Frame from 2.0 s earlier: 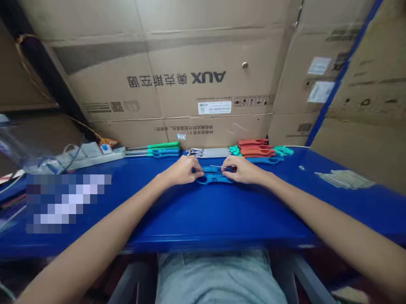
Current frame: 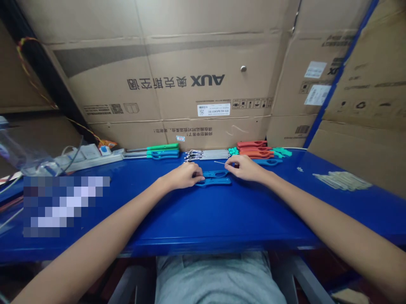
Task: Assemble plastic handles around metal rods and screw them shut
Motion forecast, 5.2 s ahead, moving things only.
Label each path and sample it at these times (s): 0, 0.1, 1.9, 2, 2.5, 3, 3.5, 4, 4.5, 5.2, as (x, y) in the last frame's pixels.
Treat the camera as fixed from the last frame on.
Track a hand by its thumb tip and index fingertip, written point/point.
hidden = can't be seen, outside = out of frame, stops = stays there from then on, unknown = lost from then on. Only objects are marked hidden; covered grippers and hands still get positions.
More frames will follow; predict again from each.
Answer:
small green plastic trigger: hidden hidden (280, 149) (279, 140) (206, 162) (207, 171) (207, 177) (206, 179) stops
thin metal pick tool: (222, 163) (227, 160) (287, 145) (285, 134) (211, 156) (211, 174) (211, 179) (210, 181) (209, 185) (210, 185)
left hand: (204, 178)/(202, 180) (204, 178)/(202, 180) (205, 175)/(202, 178) (205, 173)/(203, 174) (203, 167)/(205, 160) (202, 170)/(204, 173) (200, 176)/(203, 179) (198, 177)/(200, 181) stops
right hand: (226, 166)/(224, 169) (230, 161)/(227, 165) (283, 150)/(284, 149) (274, 141)/(277, 141) (208, 163)/(211, 167) (217, 173)/(211, 174) (217, 177)/(213, 179) (217, 179)/(212, 181) (217, 181)/(214, 185) (217, 181)/(215, 186)

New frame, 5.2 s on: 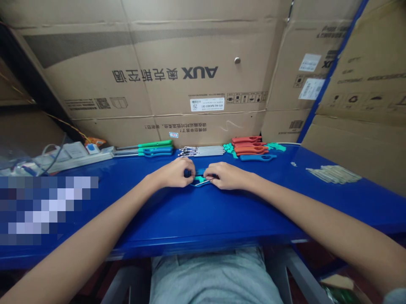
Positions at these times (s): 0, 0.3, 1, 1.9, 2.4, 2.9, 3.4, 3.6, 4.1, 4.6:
thin metal pick tool: (204, 182) (204, 182) (203, 182) (206, 179) (233, 151) (233, 153) hidden hidden hidden (221, 154)
left hand: (190, 177)/(193, 182) (189, 178)/(193, 181) (188, 178)/(191, 181) (188, 178)/(192, 181) (189, 171)/(192, 174) stops
right hand: (211, 178)/(209, 183) (212, 178)/(210, 183) (213, 178)/(212, 183) (214, 176)/(211, 180) (239, 156)/(235, 154) (238, 156)/(235, 156) (237, 158)/(233, 157) (238, 158)/(234, 157) (234, 157)/(230, 157) (227, 157)/(225, 157)

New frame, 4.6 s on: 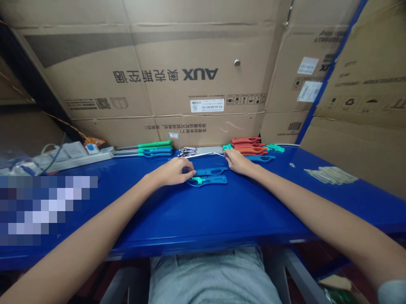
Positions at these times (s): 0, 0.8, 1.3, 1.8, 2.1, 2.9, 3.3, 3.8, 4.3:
thin metal pick tool: (220, 155) (218, 154) (219, 145) (227, 135) (230, 132) (213, 146) (212, 146) (212, 148) (211, 149)
metal rod with wires: (203, 154) (197, 154) (198, 146) (201, 127) (202, 125) (181, 141) stops
left hand: (195, 172)/(193, 175) (195, 172)/(194, 175) (196, 172)/(194, 175) (197, 170)/(198, 164) (196, 169)/(199, 159) (177, 134)/(185, 138) stops
right hand: (226, 158)/(224, 158) (225, 157)/(223, 158) (225, 151)/(225, 151) (229, 142)/(230, 141) (233, 139)/(233, 136) (221, 151)/(218, 151) stops

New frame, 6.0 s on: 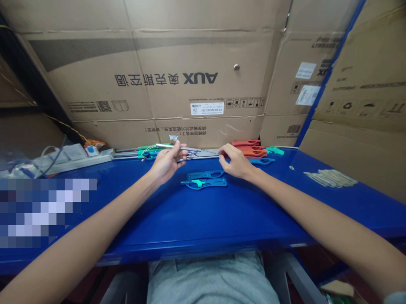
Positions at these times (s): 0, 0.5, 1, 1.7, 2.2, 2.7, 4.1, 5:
thin metal pick tool: (213, 153) (211, 152) (211, 153) (211, 152) (211, 153) (212, 150) (243, 129) (259, 123)
metal rod with wires: (179, 148) (178, 147) (179, 147) (178, 146) (181, 148) (181, 146) (264, 100) (245, 101)
left hand: (183, 140)/(186, 145) (180, 138)/(186, 144) (181, 139)/(186, 144) (181, 139)/(185, 144) (184, 141)/(188, 147) (186, 142)/(191, 146) (197, 160)/(197, 162) (198, 161)/(198, 164)
right hand: (221, 157)/(220, 157) (220, 157)/(219, 158) (220, 156)/(218, 157) (220, 156)/(218, 157) (219, 157)/(217, 158) (220, 155)/(217, 155) (239, 133)/(239, 139) (255, 126)/(255, 136)

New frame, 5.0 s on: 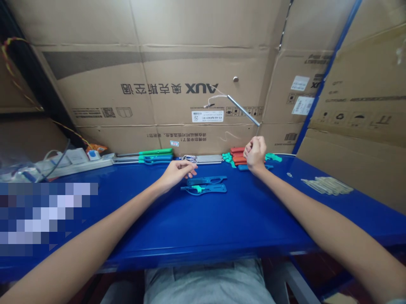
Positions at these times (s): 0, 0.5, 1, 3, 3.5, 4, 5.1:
thin metal pick tool: (258, 132) (259, 129) (262, 126) hidden hidden (242, 139) (223, 152)
metal rod with wires: (244, 111) (267, 104) (253, 102) hidden hidden (253, 121) (199, 150)
left hand: (198, 167)/(198, 169) (197, 175)/(199, 177) (196, 175)/(199, 176) (196, 175)/(198, 177) (197, 175)/(199, 177) (196, 172)/(199, 164) (182, 155)/(182, 153)
right hand: (253, 134)/(253, 143) (263, 129)/(262, 138) (258, 130)/(257, 139) unknown

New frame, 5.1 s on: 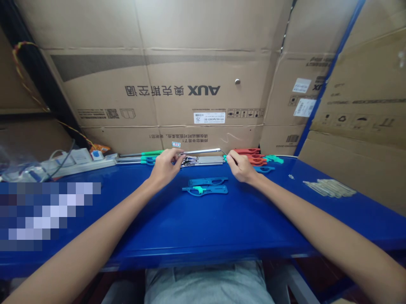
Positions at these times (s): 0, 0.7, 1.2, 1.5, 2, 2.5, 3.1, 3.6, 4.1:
thin metal pick tool: (224, 154) (218, 166) (219, 171) hidden hidden hidden hidden hidden hidden
metal rod with wires: (200, 151) (182, 129) (181, 138) (181, 139) (179, 148) (182, 153) (177, 164) stops
left hand: (184, 156)/(184, 154) (180, 149)/(178, 149) (185, 152)/(186, 152) (188, 155)/(190, 154) (194, 156)/(195, 157) (201, 166)/(202, 168) (203, 168)/(202, 172) (203, 169)/(200, 174) (203, 172)/(201, 174)
right hand: (227, 157)/(231, 164) (222, 170)/(222, 174) (224, 170)/(220, 172) (218, 167)/(215, 170) (209, 172)/(207, 171) (207, 174)/(205, 165) (209, 173)/(204, 171) (210, 172)/(205, 173) (210, 173)/(205, 175)

